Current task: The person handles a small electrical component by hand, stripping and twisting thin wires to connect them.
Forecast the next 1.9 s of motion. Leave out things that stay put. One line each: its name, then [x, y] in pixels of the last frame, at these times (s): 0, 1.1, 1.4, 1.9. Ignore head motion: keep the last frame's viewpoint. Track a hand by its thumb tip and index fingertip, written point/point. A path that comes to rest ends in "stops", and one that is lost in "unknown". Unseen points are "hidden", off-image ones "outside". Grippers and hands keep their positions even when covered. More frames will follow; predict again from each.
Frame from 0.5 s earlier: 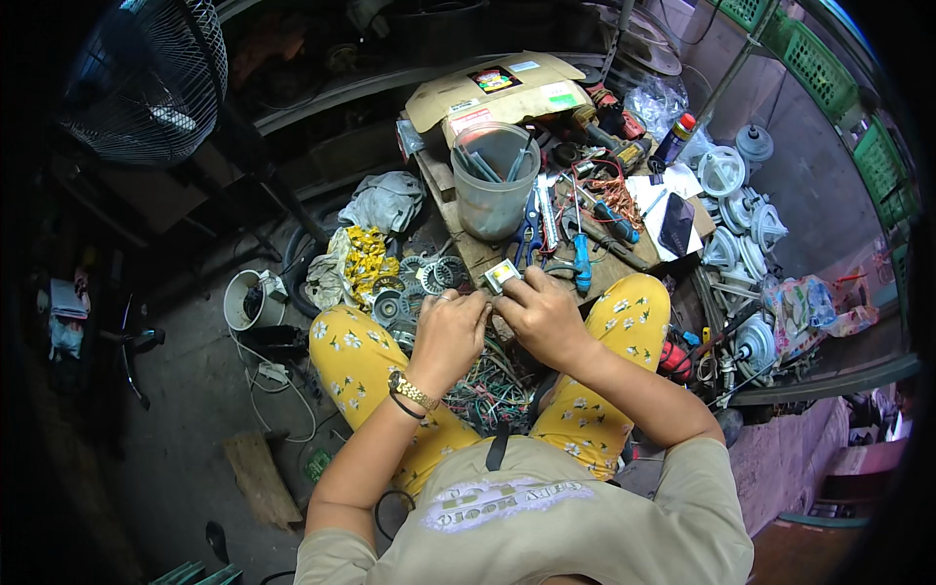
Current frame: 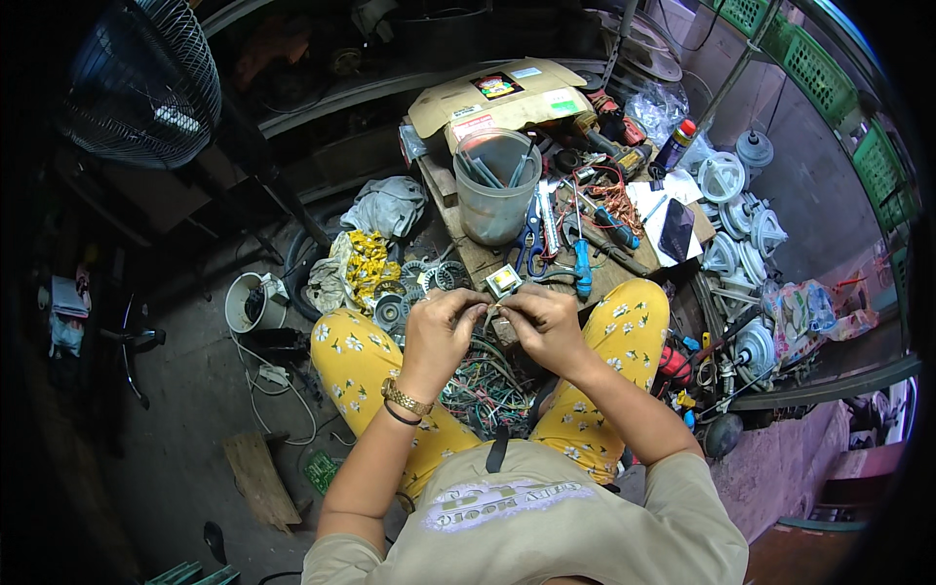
short thin wire: [493, 304] [487, 386] [498, 409] [509, 404]
left hand: [480, 309]/[481, 302] [488, 388]/[493, 387] [492, 411]/[497, 418] [496, 410]/[500, 401]
right hand: [505, 311]/[503, 302] [492, 390]/[498, 383] [508, 413]/[516, 405] [508, 410]/[523, 402]

